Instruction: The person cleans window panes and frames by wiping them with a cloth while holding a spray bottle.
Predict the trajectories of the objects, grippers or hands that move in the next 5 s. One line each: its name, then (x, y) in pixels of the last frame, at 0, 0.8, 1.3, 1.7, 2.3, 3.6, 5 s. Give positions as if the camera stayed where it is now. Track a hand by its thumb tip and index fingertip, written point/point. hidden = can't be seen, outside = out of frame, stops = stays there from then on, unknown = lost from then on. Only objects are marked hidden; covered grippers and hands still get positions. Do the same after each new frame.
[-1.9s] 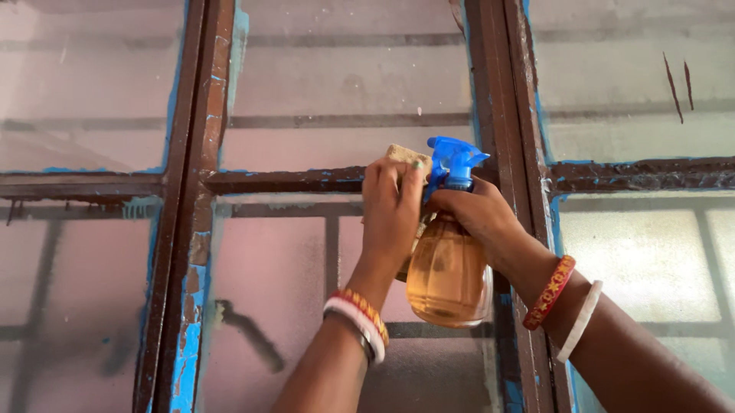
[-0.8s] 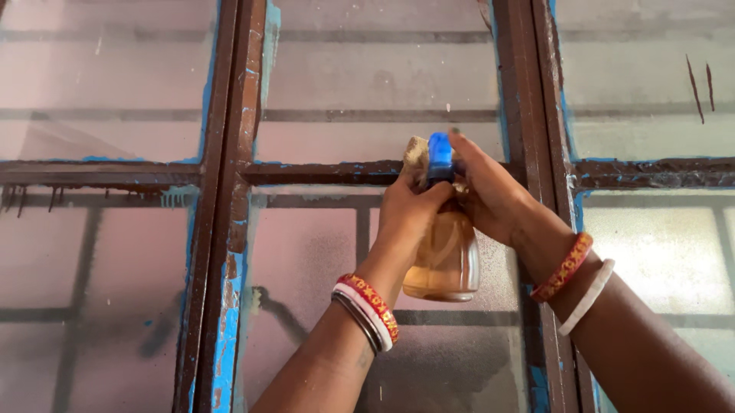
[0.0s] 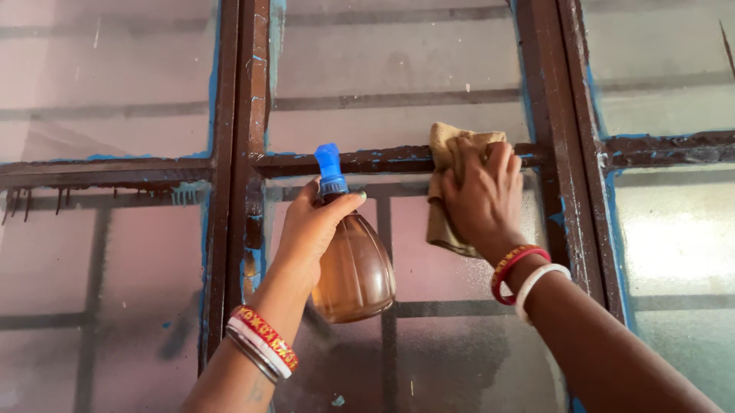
amber spray bottle with blue nozzle: (348, 250) (330, 275) (345, 276) (403, 257) (411, 250) (225, 243) (212, 243)
tan cleaning cloth: (462, 187) (496, 192) (511, 196) (511, 187) (561, 186) (475, 193) (485, 197)
left hand: (355, 197)/(346, 191) (352, 234)/(342, 219) (372, 232)/(367, 216) (434, 210)/(430, 194) (449, 201)/(438, 186) (255, 189)/(261, 176) (238, 197)/(251, 184)
right hand: (449, 175)/(465, 144) (457, 180)/(478, 138) (475, 180)/(483, 141) (472, 179)/(469, 142) (513, 172)/(519, 138) (455, 162)/(470, 145) (465, 159)/(474, 144)

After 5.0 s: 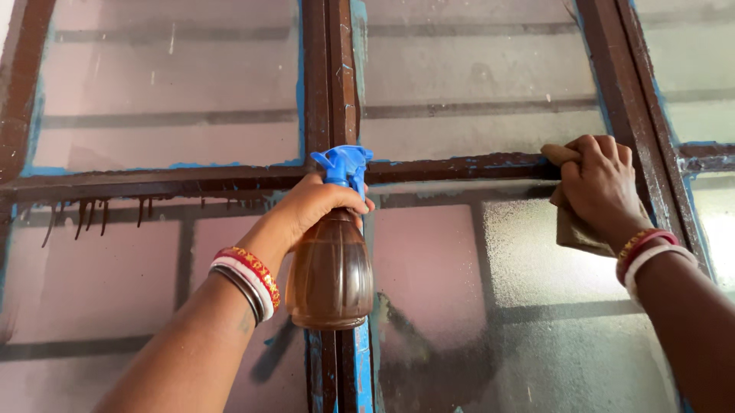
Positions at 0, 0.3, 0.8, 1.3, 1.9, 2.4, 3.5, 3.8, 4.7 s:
amber spray bottle with blue nozzle: (331, 252) (339, 249) (343, 231) (300, 254) (294, 263) (299, 270) (298, 270) (316, 269) (348, 272)
tan cleaning cloth: (588, 200) (590, 201) (522, 201) (468, 208) (495, 205) (496, 204) (396, 209) (450, 204) (521, 198)
left hand: (362, 203)/(365, 191) (381, 208)/(387, 197) (379, 186)/(380, 174) (333, 207)/(336, 193) (325, 216)/(330, 204) (328, 220)/(329, 211) (329, 220)/(330, 210) (348, 215)/(348, 206) (374, 218)/(375, 205)
right hand: (569, 163)/(570, 149) (566, 169)/(567, 152) (494, 170)/(501, 149) (441, 180)/(440, 161) (476, 175)/(479, 158) (472, 167)/(479, 159) (364, 204)/(359, 166) (422, 203)/(409, 167) (491, 180)/(487, 150)

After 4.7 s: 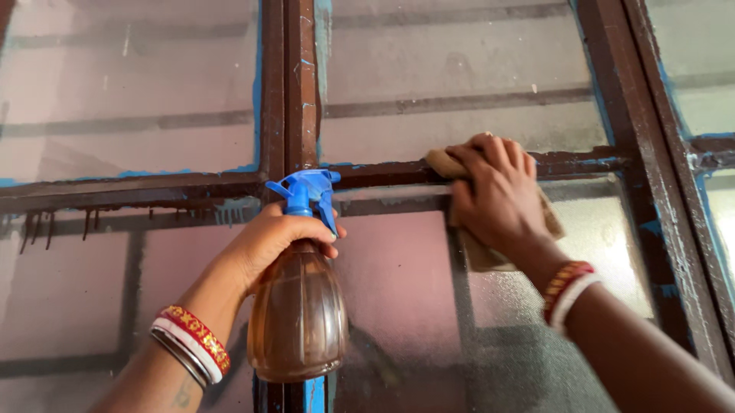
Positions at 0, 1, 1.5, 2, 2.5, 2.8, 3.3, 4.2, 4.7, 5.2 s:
amber spray bottle with blue nozzle: (297, 291) (291, 300) (308, 285) (411, 266) (479, 268) (483, 268) (483, 274) (546, 300) (568, 305) (592, 307)
tan cleaning cloth: (500, 206) (400, 203) (595, 197) (545, 198) (694, 182) (687, 209) (681, 198) (688, 234) (700, 271) (703, 240)
left hand: (327, 232)/(332, 216) (315, 236)/(324, 224) (333, 230)/(337, 211) (434, 215)/(433, 203) (507, 217)/(502, 202) (510, 218)/(504, 201) (511, 223)/(503, 205) (574, 245)/(562, 226) (598, 246)/(588, 241) (637, 251)/(617, 229)
right hand: (465, 186)/(462, 153) (354, 194)/(350, 158) (557, 176)/(558, 146) (502, 184)/(500, 148) (626, 175)/(621, 144) (630, 195)/(635, 151) (634, 188)/(634, 146) (634, 219)/(634, 180) (650, 265)/(647, 222) (661, 227)/(661, 189)

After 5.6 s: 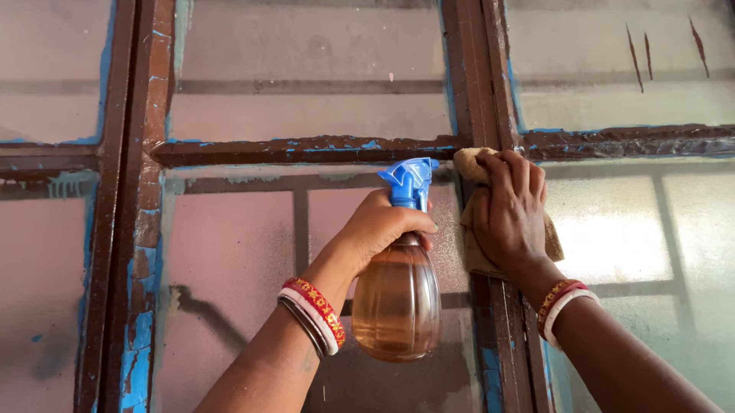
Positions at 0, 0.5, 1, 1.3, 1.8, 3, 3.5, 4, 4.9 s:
amber spray bottle with blue nozzle: (399, 275) (328, 299) (222, 290) (163, 299) (106, 299) (58, 305) (15, 311) outside outside
tan cleaning cloth: (505, 213) (486, 211) (479, 214) (380, 210) (414, 205) (281, 211) (139, 229) (148, 194) (139, 262)
left hand: (431, 224)/(427, 212) (355, 244)/(351, 227) (249, 231)/(255, 219) (195, 235)/(206, 222) (139, 237)/(154, 220) (85, 242)/(109, 228) (46, 252)/(75, 233) outside/(28, 249) outside/(15, 249)
right hand: (485, 191)/(487, 156) (451, 197)/(458, 161) (447, 192)/(457, 162) (358, 210)/(374, 168) (396, 183)/(411, 147) (257, 212)/(285, 158) (115, 212)/(100, 168) (119, 179)/(107, 135) (115, 249)/(108, 207)

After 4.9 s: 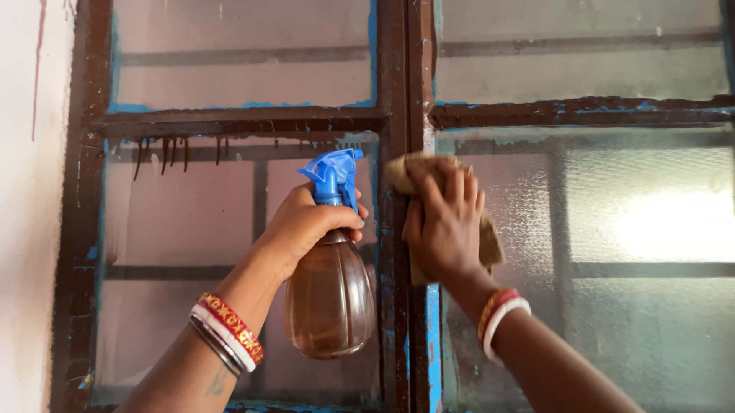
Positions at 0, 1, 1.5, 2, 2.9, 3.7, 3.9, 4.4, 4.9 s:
amber spray bottle with blue nozzle: (330, 270) (384, 250) (435, 235) (468, 237) (437, 246) (439, 300) (434, 301) stops
tan cleaning cloth: (444, 216) (470, 153) (551, 143) (731, 141) outside outside outside outside (726, 179)
left hand: (356, 216)/(356, 201) (409, 192)/(406, 177) (460, 181)/(454, 166) (494, 185)/(486, 168) (461, 195)/(453, 185) (454, 248)/(450, 234) (450, 250)/(447, 238) stops
right hand: (418, 204)/(416, 165) (440, 149)/(420, 113) (512, 134)/(512, 98) (678, 128)/(689, 98) (728, 180)/outside (732, 259)/outside outside (732, 244)/outside (699, 148)/(727, 116)

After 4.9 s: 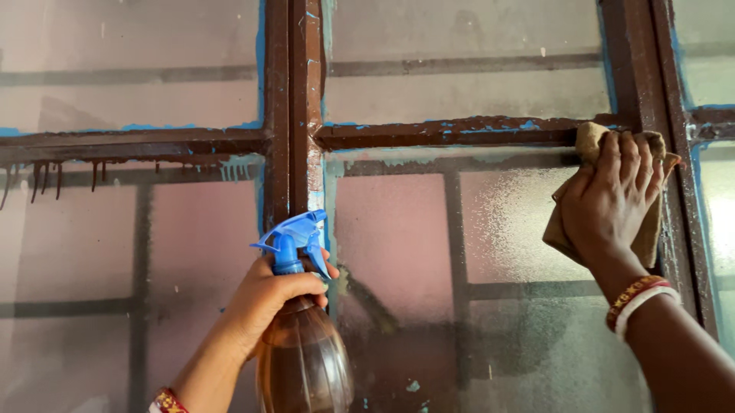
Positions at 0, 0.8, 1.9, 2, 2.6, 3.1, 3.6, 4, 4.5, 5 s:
amber spray bottle with blue nozzle: (300, 335) (298, 340) (293, 357) (280, 375) (254, 411) (230, 358) (217, 362) stops
tan cleaning cloth: (610, 195) (486, 196) (347, 205) (343, 225) (332, 204) (343, 296) (340, 210) (332, 255) (333, 293) (335, 232)
left hand: (318, 281)/(324, 261) (314, 288)/(323, 265) (301, 305)/(311, 276) (294, 325)/(305, 293) (271, 362)/(283, 324) (252, 309)/(268, 281) (241, 311)/(258, 283) (236, 310)/(255, 282) stops
right hand: (584, 165)/(608, 133) (476, 170)/(501, 139) (319, 199)/(302, 156) (316, 222)/(298, 178) (308, 197)/(288, 155) (319, 289)/(300, 250) (319, 199)/(308, 166) (312, 242)/(299, 204) (314, 284)/(300, 247) (314, 222)/(298, 188)

